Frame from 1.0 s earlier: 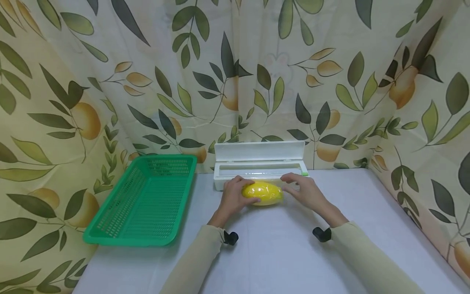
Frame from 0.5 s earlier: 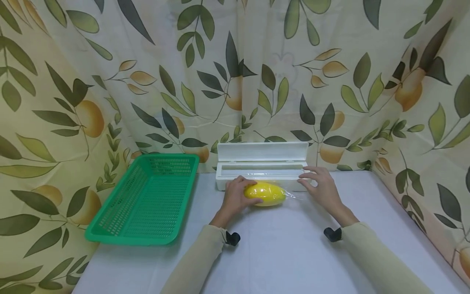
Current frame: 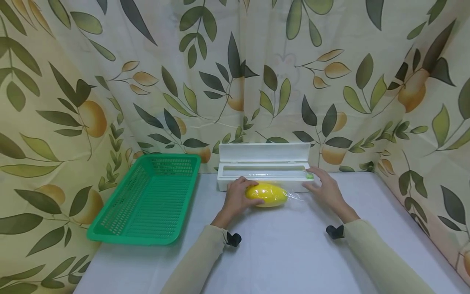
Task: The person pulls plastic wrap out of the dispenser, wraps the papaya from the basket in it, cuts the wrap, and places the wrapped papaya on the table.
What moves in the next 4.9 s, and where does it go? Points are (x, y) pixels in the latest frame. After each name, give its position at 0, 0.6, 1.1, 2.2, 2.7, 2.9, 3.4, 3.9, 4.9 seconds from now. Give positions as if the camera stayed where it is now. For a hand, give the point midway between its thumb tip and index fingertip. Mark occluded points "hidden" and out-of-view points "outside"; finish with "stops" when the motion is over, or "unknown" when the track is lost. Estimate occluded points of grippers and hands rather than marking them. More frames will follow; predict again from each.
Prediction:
yellow papaya: (267, 194) (268, 195) (270, 195) (281, 201) stops
sheet of clear plastic wrap: (269, 193) (270, 193) (272, 193) (289, 199) stops
left hand: (270, 192) (270, 193) (270, 193) (300, 178) (314, 174) (319, 175) (322, 176) (319, 177) (316, 178)

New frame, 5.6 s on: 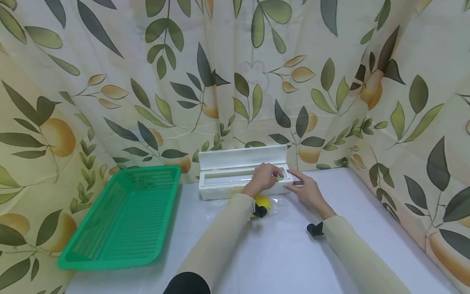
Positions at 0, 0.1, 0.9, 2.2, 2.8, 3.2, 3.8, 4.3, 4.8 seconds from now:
small green slide cutter: (281, 178) (276, 178) (269, 179) (248, 182) (225, 183) (222, 184) (202, 185) (203, 184) hidden
left hand: (288, 178) (284, 179) (279, 179) (256, 181) (234, 182) (231, 182) (211, 182) (212, 182) (218, 186)

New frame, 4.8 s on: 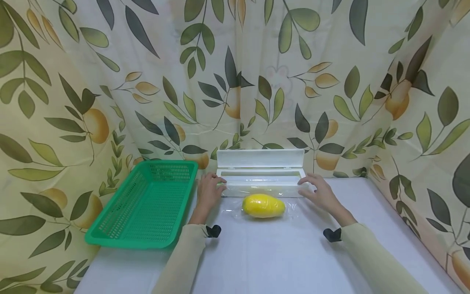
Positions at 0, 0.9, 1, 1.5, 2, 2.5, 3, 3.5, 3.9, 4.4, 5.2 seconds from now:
yellow papaya: (264, 206) (264, 206) (264, 206) (264, 206) (264, 206) (264, 206) (264, 206) (264, 208) (265, 212) (266, 217) (267, 216)
sheet of clear plastic wrap: (264, 202) (264, 201) (265, 200) (265, 201) (265, 204) (264, 205) (265, 206) (265, 207) (266, 211) (266, 216) (267, 216)
left hand: (234, 184) (233, 187) (233, 188) (233, 192) (231, 199) (232, 206) (234, 207) (234, 211) (235, 211) (234, 210) (256, 214)
right hand: (307, 188) (310, 190) (310, 190) (311, 195) (313, 204) (309, 210) (308, 210) (308, 212) (308, 212) (312, 215) (288, 199)

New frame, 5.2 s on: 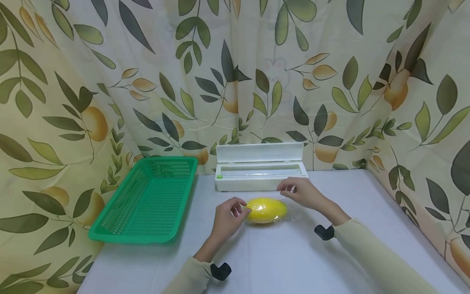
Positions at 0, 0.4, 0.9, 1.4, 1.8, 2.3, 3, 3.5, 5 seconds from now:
sheet of clear plastic wrap: (266, 210) (265, 209) (267, 213) (266, 214) (266, 220) (267, 220) stops
left hand: (256, 208) (263, 210) (261, 206) (266, 210) (267, 213) (268, 220) (268, 234) (273, 238) (270, 218)
right hand: (287, 193) (274, 198) (278, 204) (280, 208) (281, 214) (282, 218) (288, 233) (285, 235) (282, 215)

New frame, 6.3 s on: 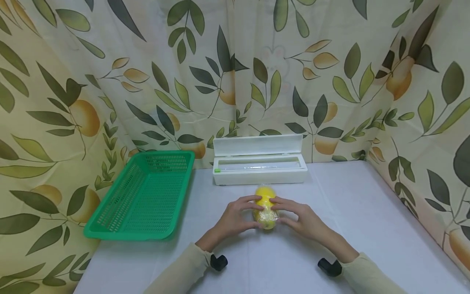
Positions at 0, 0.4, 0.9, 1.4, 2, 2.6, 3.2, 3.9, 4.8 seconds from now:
left hand: (272, 217) (271, 214) (269, 212) (269, 208) (269, 205) (269, 203) (271, 196) stops
right hand: (282, 215) (281, 214) (279, 212) (278, 209) (278, 207) (278, 206) (278, 198) stops

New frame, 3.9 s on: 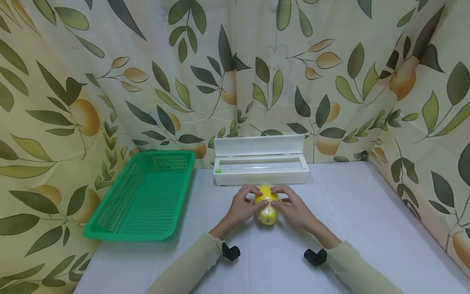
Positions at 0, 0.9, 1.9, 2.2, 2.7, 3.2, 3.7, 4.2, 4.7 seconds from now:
right hand: (279, 197) (278, 197) (279, 205) (278, 206) (278, 206) (287, 196) (282, 206) (276, 208) (278, 204)

